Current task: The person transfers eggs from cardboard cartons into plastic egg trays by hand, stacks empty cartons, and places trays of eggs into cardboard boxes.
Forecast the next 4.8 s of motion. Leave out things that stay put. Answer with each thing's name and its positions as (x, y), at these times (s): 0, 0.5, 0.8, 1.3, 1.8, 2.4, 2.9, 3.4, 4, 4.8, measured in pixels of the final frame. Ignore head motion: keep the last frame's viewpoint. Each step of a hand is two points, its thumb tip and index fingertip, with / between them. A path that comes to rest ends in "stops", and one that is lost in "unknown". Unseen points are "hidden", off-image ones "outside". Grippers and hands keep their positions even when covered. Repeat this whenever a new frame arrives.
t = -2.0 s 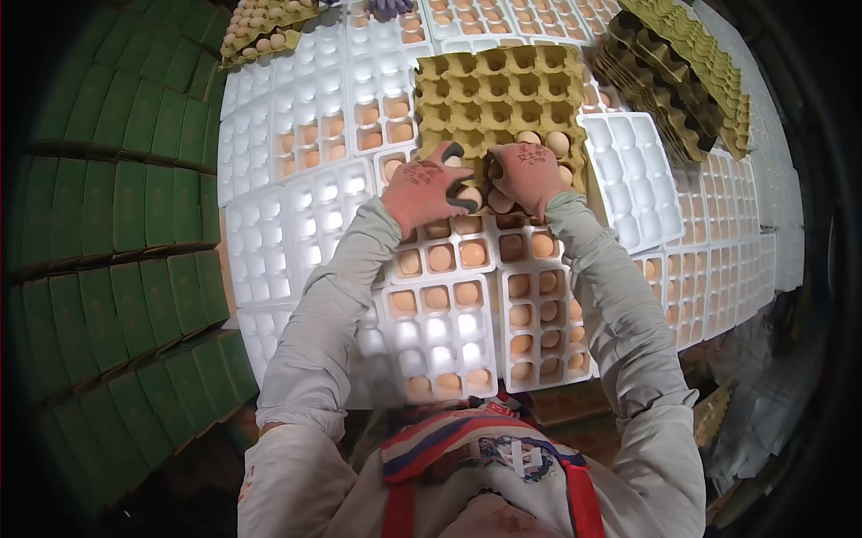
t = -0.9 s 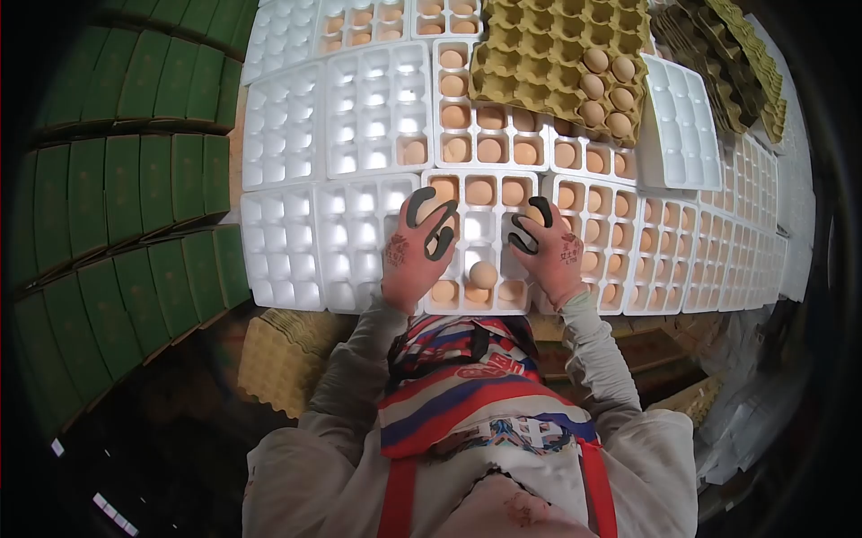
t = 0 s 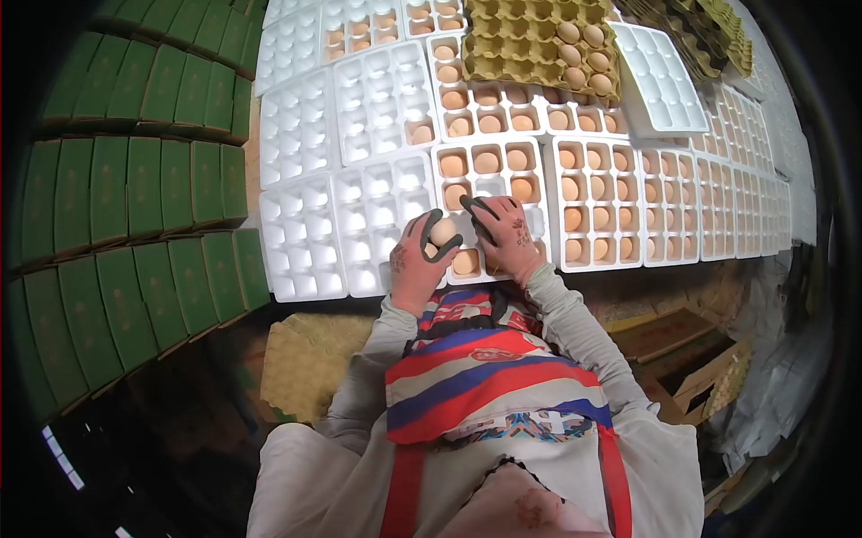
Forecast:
yellow cardboard egg carton: (541, 40) (541, 40) (541, 40) (541, 40) (541, 40) (541, 40) (541, 40) (541, 40) (537, 43) outside
handful of brown eggs: (439, 237) (477, 189) (479, 208) (481, 240) (481, 240) (481, 240) (481, 240) (481, 240) hidden hidden
handful of brown eggs: (568, 44) (568, 44) (560, 60) (530, 66) (548, 71) (368, 220) (422, 270) hidden hidden hidden
handful of brown eggs: (597, 61) (597, 61) (598, 56) (585, 91) (588, 99) (535, 212) (428, 216) hidden hidden hidden
left hand: (457, 247)/(436, 211) (518, 195)/(528, 174) (577, 54)/(572, 23) (562, 25)/(557, 23) (578, 64)/(574, 40) (377, 219)/(351, 199) (419, 296)/(400, 273) (423, 181)/(403, 154) (458, 57)/(441, 55) (468, 14)/(457, 12)
right hand: (478, 227)/(472, 203) (593, 209)/(603, 186) (604, 34)/(598, 12) (607, 74)/(599, 51) (622, 85)/(611, 71) (537, 225)/(525, 199) (396, 240)/(378, 222) (621, 30)/(638, 11) (733, 18)/(737, 6) unknown

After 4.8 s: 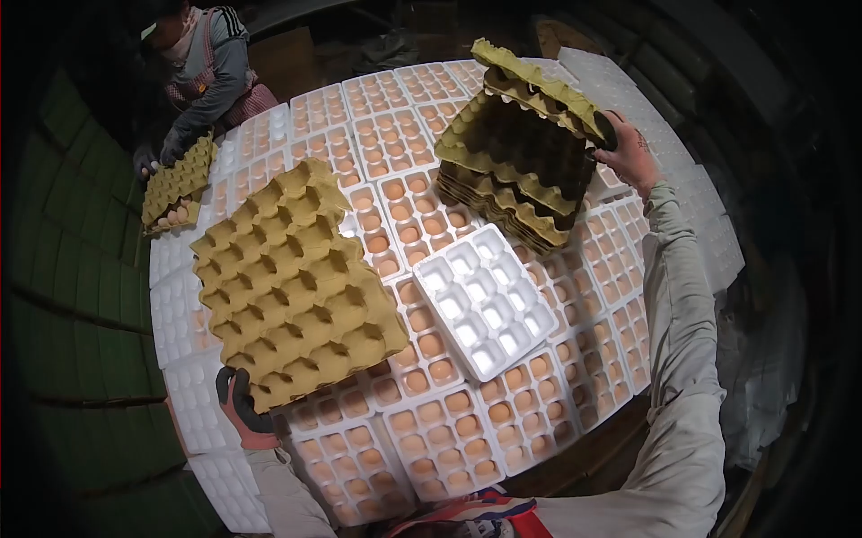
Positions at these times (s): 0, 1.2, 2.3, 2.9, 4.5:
yellow cardboard egg carton: (294, 285) (359, 247) (357, 261) (390, 200) (542, 121)
bunch of empty green egg cartons: (541, 94) (549, 142) (562, 132) (585, 160) hidden
left hand: (253, 379)/(248, 370) (273, 365)/(266, 339) (273, 374)/(274, 352) (311, 351)/(287, 325) (623, 532)/(624, 530)
right hand: (596, 150)/(593, 114) (552, 211)/(554, 185) (618, 164)/(638, 152) (615, 179)/(612, 166) outside

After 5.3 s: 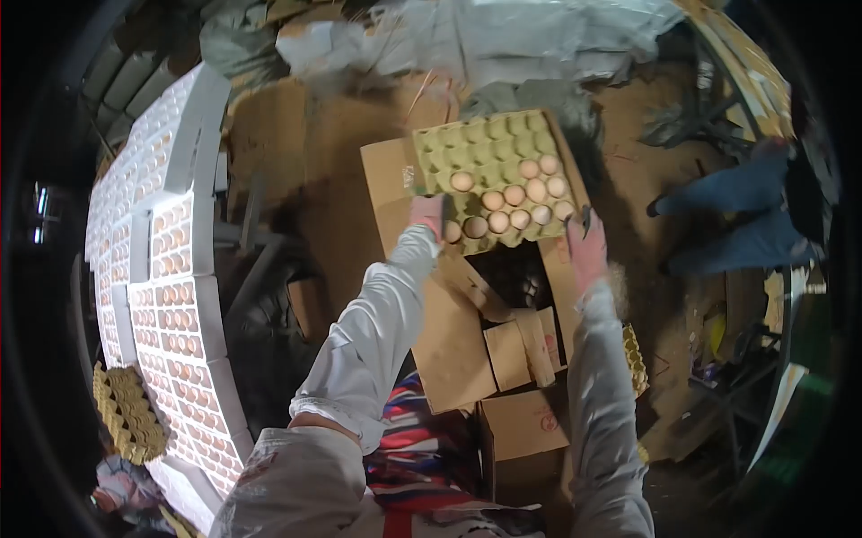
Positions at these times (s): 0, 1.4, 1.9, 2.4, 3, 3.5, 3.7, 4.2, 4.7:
half-filled cardboard egg carton: (496, 182) outside outside stops
cardboard carton of brown eggs: hidden hidden (507, 211) (507, 211) (520, 202) (521, 206) (519, 206) (545, 250) (396, 407)
large cardboard box with flaps: (478, 276) (478, 276) (478, 276) (500, 252) (513, 244) (513, 244) (513, 244) (513, 244) hidden
left hand: (441, 185)/(433, 187) outside outside (484, 296)/(493, 288) (450, 193)/(451, 205) (457, 165)/(460, 185) (455, 167)/(458, 190) (491, 251)/(477, 257) (306, 483)/(309, 453)
right hand: (571, 220)/(581, 210) outside (249, 509)/(236, 492) (543, 247)/(562, 236) (564, 160)/(563, 164) (559, 161)/(564, 160) (559, 160)/(558, 158) (606, 215)/(610, 202) (515, 355)/(503, 321)

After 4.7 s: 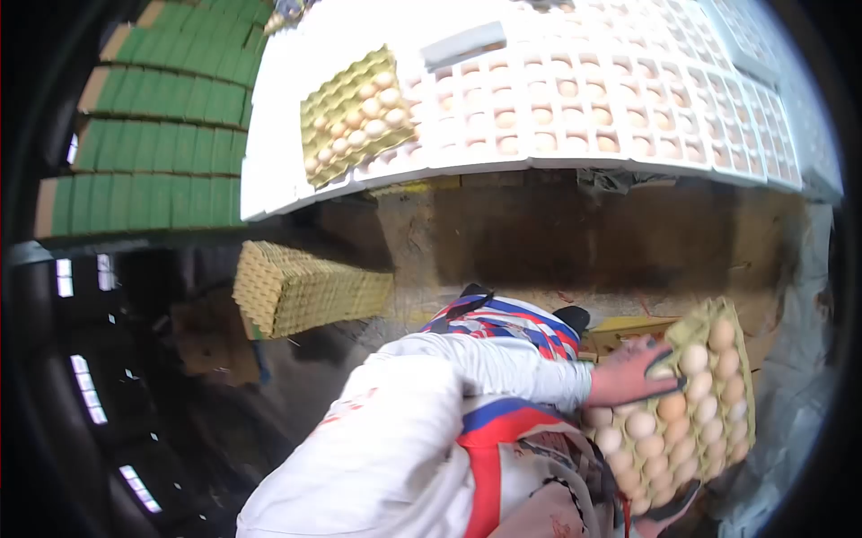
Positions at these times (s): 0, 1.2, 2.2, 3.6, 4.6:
cardboard carton of brown eggs: (673, 408) (319, 110) (330, 115) stops
handful of brown eggs: hidden (274, 103) (274, 110) (296, 85) (297, 87)
handful of brown eggs: hidden (310, 74) (295, 81) (283, 64) hidden
left hand: (668, 384)/(662, 339) (264, 119)/(264, 116) (271, 119)/(273, 100) (294, 80)/(289, 70) (311, 87)/(311, 73)
right hand: (683, 481)/(693, 465) (327, 56)/(334, 34) (278, 85)/(284, 78) (279, 64)/(275, 55) (313, 19)/(325, 14)

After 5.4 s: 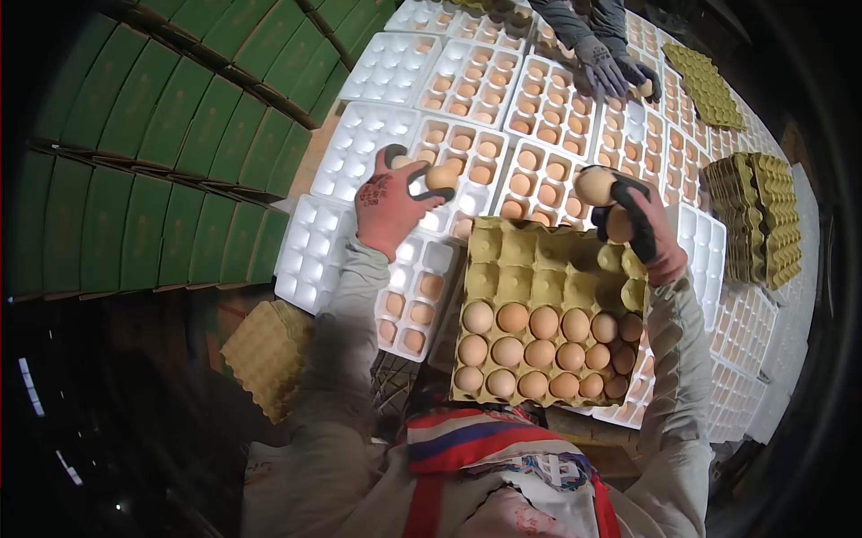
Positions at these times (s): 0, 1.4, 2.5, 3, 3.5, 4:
handful of brown eggs: (428, 174) (392, 200) (437, 227) hidden hidden hidden
handful of brown eggs: (605, 199) (419, 179) hidden hidden hidden hidden
handful of brown eggs: (475, 331) (475, 331) (479, 322) (470, 336) (344, 338) (359, 306)
handful of brown eggs: (544, 323) (544, 323) (550, 321) (524, 319) (493, 342) (366, 251)
left hand: (451, 204)/(436, 166) (396, 216)/(388, 189) (473, 338)/(483, 291) (461, 368)/(475, 331) (346, 342)/(335, 327) (369, 307)/(350, 286)
right hand: (621, 186)/(591, 188) (417, 189)/(406, 176) (549, 337)/(552, 309) (527, 337)/(518, 293) (489, 376)/(481, 333) (363, 261)/(348, 250)

